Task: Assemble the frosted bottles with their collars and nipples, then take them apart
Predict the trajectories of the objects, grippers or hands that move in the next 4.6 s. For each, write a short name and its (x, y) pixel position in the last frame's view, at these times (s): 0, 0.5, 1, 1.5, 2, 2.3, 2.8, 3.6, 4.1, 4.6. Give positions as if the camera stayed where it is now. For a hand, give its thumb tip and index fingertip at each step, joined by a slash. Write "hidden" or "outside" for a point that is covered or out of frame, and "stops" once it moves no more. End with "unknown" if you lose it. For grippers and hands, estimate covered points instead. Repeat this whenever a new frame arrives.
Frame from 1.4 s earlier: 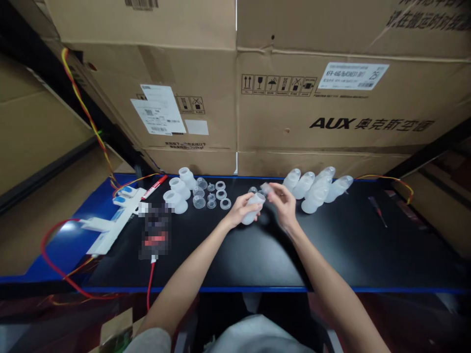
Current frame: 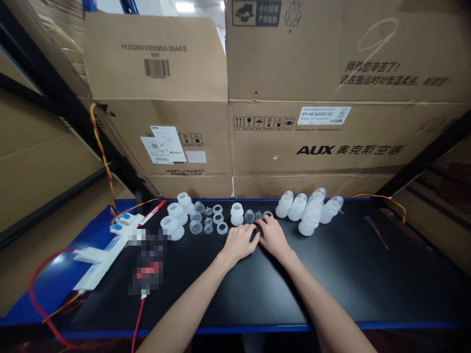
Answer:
frosted bottle with collar and nipple: (283, 206) (283, 206) (283, 206) (283, 206) (283, 206) (275, 218) (255, 230) (252, 242) stops
clear dome bottle cap: (288, 196) (288, 196) (288, 196) (288, 196) (288, 196) (269, 209) (263, 217) (245, 221) stops
left hand: (256, 233)/(256, 231) (256, 225)/(252, 221) (254, 231)/(252, 220) (254, 231)/(254, 220) (254, 231)/(254, 216) (260, 233)/(255, 211) (265, 237)/(254, 219) (251, 225)/(265, 233) (256, 225)/(261, 229) (260, 227)/(261, 237)
right hand: (259, 228)/(255, 225) (256, 222)/(254, 215) (254, 223)/(252, 217) (270, 213)/(266, 204) (282, 206)/(288, 196) (269, 214)/(271, 206) (258, 219)/(260, 214) (257, 228)/(254, 215) (264, 214)/(257, 219) (262, 216)/(260, 223)

